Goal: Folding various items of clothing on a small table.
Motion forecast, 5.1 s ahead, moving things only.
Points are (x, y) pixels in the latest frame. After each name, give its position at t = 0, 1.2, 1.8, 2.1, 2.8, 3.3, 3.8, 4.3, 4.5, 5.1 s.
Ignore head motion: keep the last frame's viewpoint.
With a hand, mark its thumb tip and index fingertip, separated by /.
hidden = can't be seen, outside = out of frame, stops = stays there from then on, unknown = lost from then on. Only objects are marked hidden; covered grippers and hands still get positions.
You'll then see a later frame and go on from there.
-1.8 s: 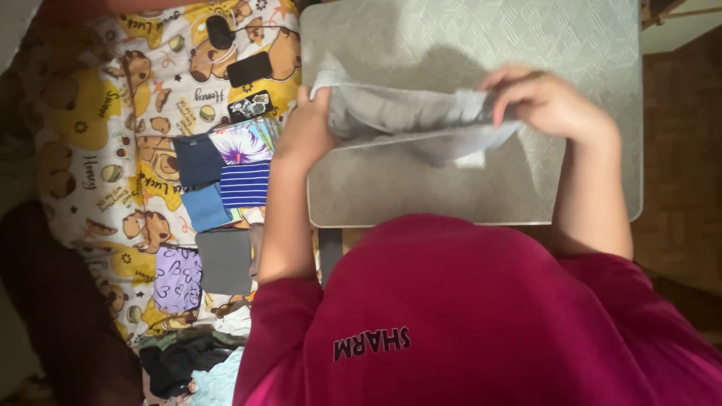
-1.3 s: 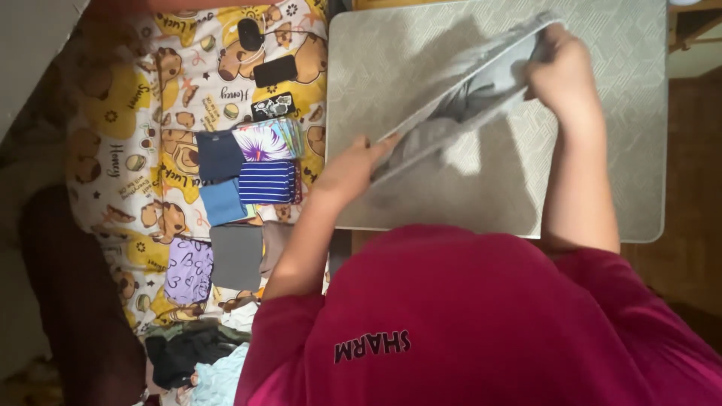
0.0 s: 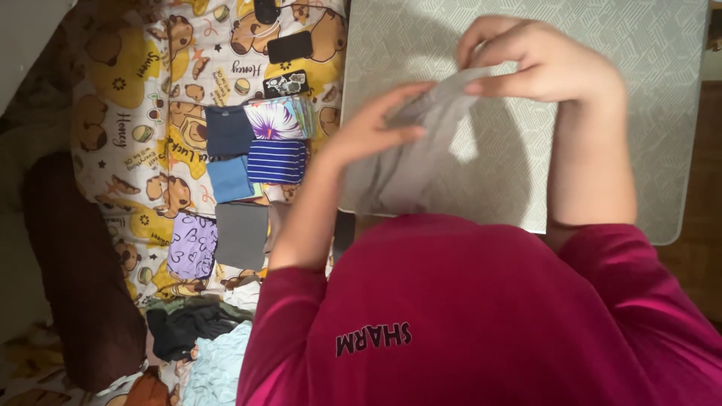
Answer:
light gray shorts: (420, 141) (468, 98) (479, 137) (507, 134) (451, 135) (434, 140) (454, 121) (470, 144) (448, 123) (420, 106)
left hand: (416, 126)/(421, 92) (374, 138)/(355, 141) (352, 98)/(334, 93) (358, 144)/(360, 115) (459, 112)/(465, 99) (425, 125)/(445, 108) (387, 106)/(393, 91) (471, 122)/(468, 83) (461, 107)/(460, 78) (404, 76)/(395, 49)
right hand: (475, 93)/(466, 82) (587, 81)/(592, 70) (605, 90)/(633, 99) (653, 88)/(693, 73) (468, 117)/(456, 98) (453, 153)/(464, 125) (506, 133)/(512, 116) (488, 120)/(491, 76) (464, 139)/(465, 110) (496, 92)/(487, 98)

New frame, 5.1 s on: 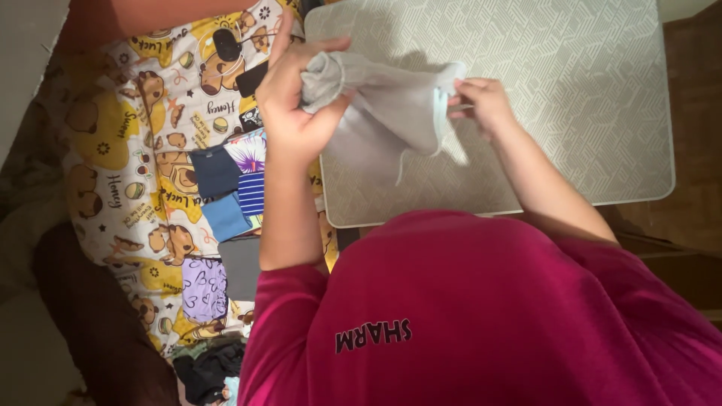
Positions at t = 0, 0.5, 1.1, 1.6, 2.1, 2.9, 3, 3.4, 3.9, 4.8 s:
light gray shorts: (381, 111) (432, 96) (379, 109) (407, 111) (386, 134) (386, 145) (386, 128) (367, 119) (446, 136) (431, 136)
left hand: (348, 88)/(332, 66) (345, 123)/(328, 112) (326, 98)/(295, 99) (323, 122)/(300, 115) (326, 125)/(301, 119) (334, 134)/(315, 115) (321, 128)/(300, 113) (287, 108)/(260, 95) (357, 139)/(346, 117) (375, 164)/(368, 143)
right hand: (457, 81)/(450, 89) (547, 48)/(523, 35) (487, 89)/(497, 77) (541, 69)/(541, 64) (499, 99)/(489, 90) (452, 119)/(449, 98) (476, 88)/(485, 58) (477, 111)/(465, 98) (565, 108)/(558, 101) (501, 59)/(494, 52)

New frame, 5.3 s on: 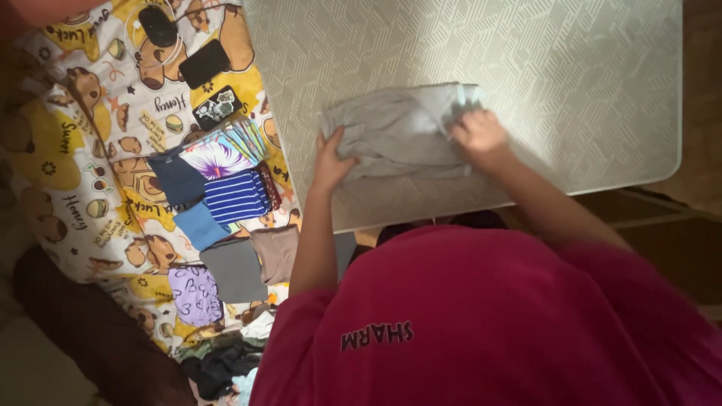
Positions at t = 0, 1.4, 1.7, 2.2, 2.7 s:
light gray shorts: (399, 132) (427, 132) (429, 127) (459, 149) (460, 139)
left hand: (358, 162)/(340, 126) (430, 198)/(437, 181) (431, 158)/(429, 139) (438, 138)/(417, 118) (423, 128)/(408, 121)
right hand: (458, 139)/(453, 129) (445, 158)/(466, 134) (451, 160)/(461, 129) (490, 141)/(491, 125) (500, 133)/(501, 139)

